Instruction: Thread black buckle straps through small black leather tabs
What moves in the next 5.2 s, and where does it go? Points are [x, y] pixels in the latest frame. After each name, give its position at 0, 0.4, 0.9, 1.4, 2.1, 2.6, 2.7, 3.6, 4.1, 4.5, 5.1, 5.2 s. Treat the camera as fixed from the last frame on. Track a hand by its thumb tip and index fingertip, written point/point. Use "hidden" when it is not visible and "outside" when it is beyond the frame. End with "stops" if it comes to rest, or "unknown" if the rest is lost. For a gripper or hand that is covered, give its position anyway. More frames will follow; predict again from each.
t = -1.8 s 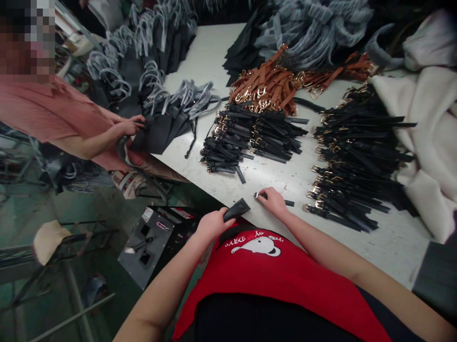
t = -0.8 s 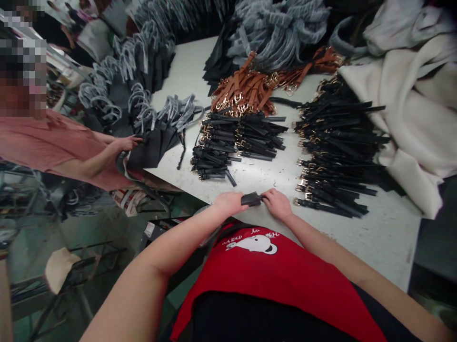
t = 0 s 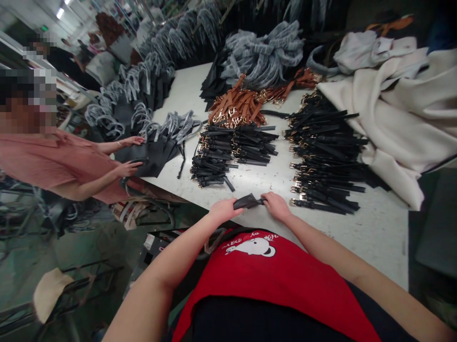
flat black nozzle tool: [245, 202] [247, 197] [243, 200] [232, 191] [223, 202] [215, 199] [212, 200] [236, 201] [247, 197] [245, 198] [239, 200] [245, 197]
black buckle strap: [270, 201] [271, 200] [271, 201] [265, 202] [320, 190] hidden hidden hidden hidden hidden hidden hidden
black buckle strap: hidden hidden hidden hidden hidden hidden [246, 163] [263, 197] stops
left hand: [246, 209]/[238, 204] [246, 207]/[239, 201] [242, 208]/[236, 202] [230, 201]/[226, 196] [218, 211]/[218, 205] [211, 209]/[210, 204] [210, 210]/[209, 204] [235, 208]/[229, 205] [244, 205]/[236, 200] [244, 206]/[236, 201] [237, 206]/[231, 202] [242, 204]/[235, 200]
right hand: [265, 201]/[262, 197] [266, 201]/[262, 193] [267, 199]/[263, 191] [267, 204]/[264, 199] [323, 189]/[321, 185] [245, 168]/[244, 161] [244, 168]/[244, 162] [254, 197]/[255, 198] [257, 196]/[255, 195] stops

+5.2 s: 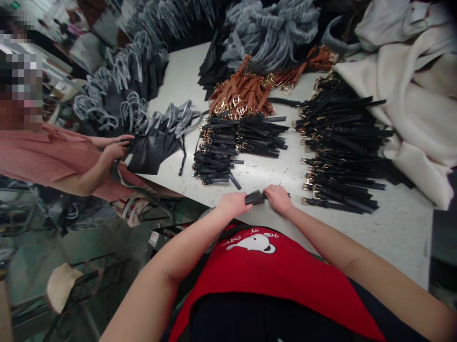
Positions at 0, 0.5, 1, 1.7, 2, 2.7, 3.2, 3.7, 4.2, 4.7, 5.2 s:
flat black nozzle tool: [254, 198] [244, 196] [238, 212] [250, 207] [259, 207] [258, 205] [238, 215] [251, 216] [258, 213] [241, 222] [236, 215]
black buckle strap: [271, 195] [270, 195] [270, 198] [274, 202] [275, 203] [276, 202] [275, 208] [280, 210] [282, 207] [284, 208] [327, 161]
left hand: [251, 206]/[243, 200] [243, 204]/[235, 200] [236, 222]/[229, 217] [252, 215]/[244, 209] [258, 215]/[251, 208] [256, 214]/[247, 207] [236, 228]/[229, 222] [253, 225]/[244, 219] [256, 225]/[248, 216] [239, 234]/[233, 226] [234, 227]/[231, 220]
right hand: [266, 194]/[264, 193] [266, 193]/[264, 193] [263, 200]/[264, 197] [270, 202]/[269, 201] [270, 201]/[268, 199] [271, 200]/[269, 199] [270, 213]/[272, 208] [276, 211]/[274, 207] [275, 210]/[274, 207] [289, 209]/[288, 207] [317, 162]/[319, 156]

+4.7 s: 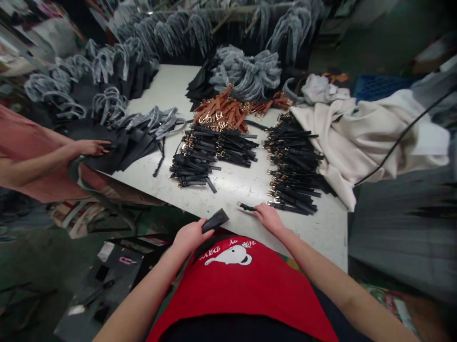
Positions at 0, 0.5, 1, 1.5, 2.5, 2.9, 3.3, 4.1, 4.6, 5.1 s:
flat black nozzle tool: [215, 220] [210, 214] [200, 207] [203, 207] [220, 204] [215, 205] [214, 205] [228, 201] stops
black buckle strap: [253, 210] [285, 171] hidden hidden hidden hidden hidden hidden hidden hidden
black buckle strap: hidden hidden hidden [235, 176] [241, 203] stops
small bunch of black buckle straps: hidden hidden [235, 159] [235, 170] [235, 174] stops
left hand: [212, 231]/[207, 225] [208, 224]/[205, 219] [197, 217]/[196, 212] [201, 217]/[196, 213] [220, 210]/[214, 206] [214, 212]/[208, 208] [213, 212]/[207, 209] [227, 207]/[220, 203] [229, 205]/[221, 201] [225, 205]/[217, 202]
right hand: [258, 211]/[257, 210] [278, 172]/[280, 168] [231, 165]/[228, 158] [236, 177]/[235, 177] [237, 204]/[234, 203] [235, 209]/[231, 200] [236, 208]/[233, 203] [237, 203]/[234, 199] stops

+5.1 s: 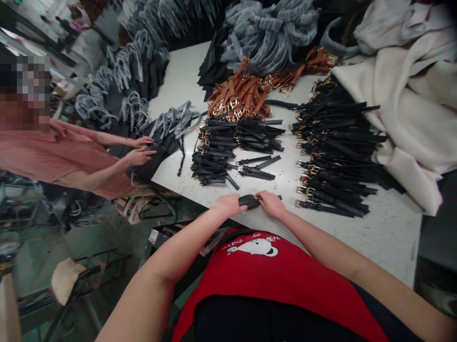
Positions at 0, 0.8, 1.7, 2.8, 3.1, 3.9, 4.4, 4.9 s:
flat black nozzle tool: [248, 201] [234, 209] [237, 207] [229, 202] [229, 213] [235, 223] [238, 224] [253, 215]
black buckle strap: [264, 199] [258, 202] [260, 201] [259, 202] [260, 205] [262, 210] [261, 209] [270, 208]
left hand: [244, 208]/[236, 203] [233, 216]/[226, 212] [236, 214]/[230, 209] [231, 210]/[223, 207] [228, 223]/[221, 220] [234, 235]/[227, 230] [236, 237]/[230, 231] [249, 228]/[241, 221]
right hand: [260, 200]/[256, 197] [255, 206]/[253, 205] [261, 204]/[258, 201] [259, 204]/[258, 200] [260, 210]/[259, 207] [259, 215]/[257, 211] [259, 215]/[257, 210] [267, 208]/[265, 207]

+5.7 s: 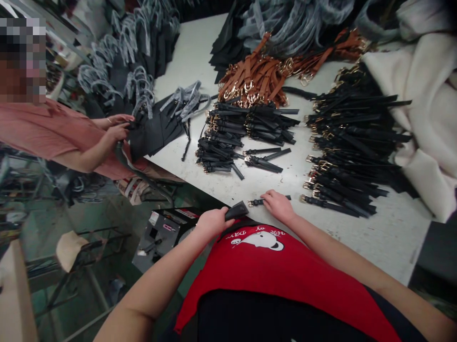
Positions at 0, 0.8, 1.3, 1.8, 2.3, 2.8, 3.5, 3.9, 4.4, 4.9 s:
flat black nozzle tool: [236, 211] [239, 202] [237, 196] [227, 199] [235, 202] [251, 193] [242, 195] stops
black buckle strap: [268, 200] [269, 202] [314, 209] [322, 211] stops
black buckle strap: hidden hidden hidden [261, 174] [266, 190] stops
left hand: [234, 221]/[225, 216] [237, 211]/[230, 207] [234, 205]/[228, 200] [225, 208]/[220, 206] [235, 211]/[228, 206] [249, 203]/[241, 196] [240, 203]/[232, 200] stops
right hand: [265, 201]/[262, 199] [261, 205]/[259, 202] [298, 206]/[297, 198] [254, 177]/[253, 174] [260, 191]/[259, 188] [264, 190]/[260, 188] [259, 194]/[256, 190] [259, 194]/[258, 191] [260, 194]/[258, 191] [268, 191]/[264, 188]

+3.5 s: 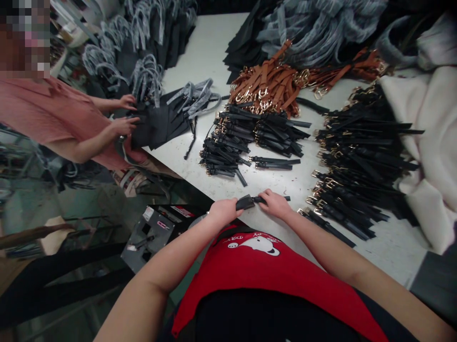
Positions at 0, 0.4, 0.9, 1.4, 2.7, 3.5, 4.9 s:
flat black nozzle tool: [245, 203] [246, 202] [246, 204] [247, 203] [246, 207] [262, 204] [239, 203]
black buckle strap: [270, 199] [270, 199] [271, 199] [271, 200] [270, 203] [276, 201] [277, 220]
left hand: [243, 211]/[234, 207] [244, 211]/[236, 205] [244, 211]/[236, 205] [246, 213]/[237, 206] [241, 217]/[232, 211] [259, 213]/[251, 205] [234, 213]/[230, 207]
right hand: [261, 203]/[259, 198] [261, 203]/[260, 199] [263, 203]/[260, 199] [271, 201]/[267, 197] [272, 207]/[269, 203] [272, 204]/[267, 200] [282, 223]/[280, 219]

